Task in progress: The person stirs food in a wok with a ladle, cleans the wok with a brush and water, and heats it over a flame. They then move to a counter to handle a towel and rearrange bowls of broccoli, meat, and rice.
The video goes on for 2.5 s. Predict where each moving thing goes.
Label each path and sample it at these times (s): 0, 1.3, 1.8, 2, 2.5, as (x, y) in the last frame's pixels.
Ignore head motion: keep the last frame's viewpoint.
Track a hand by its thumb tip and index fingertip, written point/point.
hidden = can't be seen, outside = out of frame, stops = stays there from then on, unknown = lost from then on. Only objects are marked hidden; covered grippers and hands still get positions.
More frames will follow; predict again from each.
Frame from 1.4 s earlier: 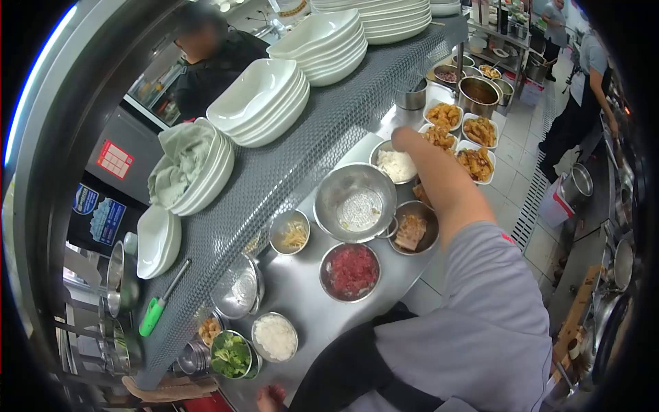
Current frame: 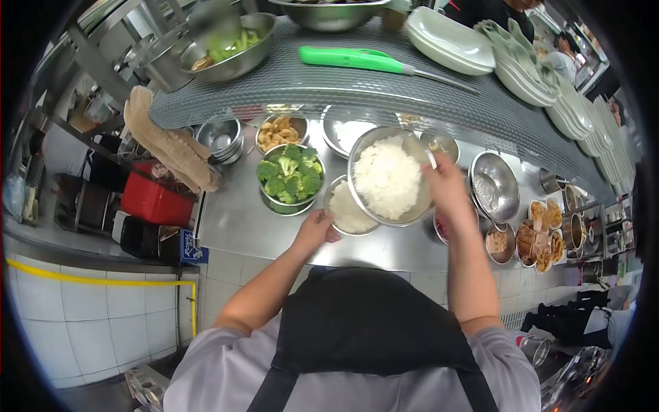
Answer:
steel bowl of white rice: (390, 176) (359, 196) stops
left hand: (331, 214)/(332, 214) (314, 230)/(317, 236) (331, 231)/(331, 236) (334, 235)/(334, 241) (336, 245)/(334, 249)
right hand: (424, 164)/(423, 159) (532, 187)/(527, 187) (538, 163)/(530, 163) (534, 158)/(527, 156) (528, 160)/(523, 157)

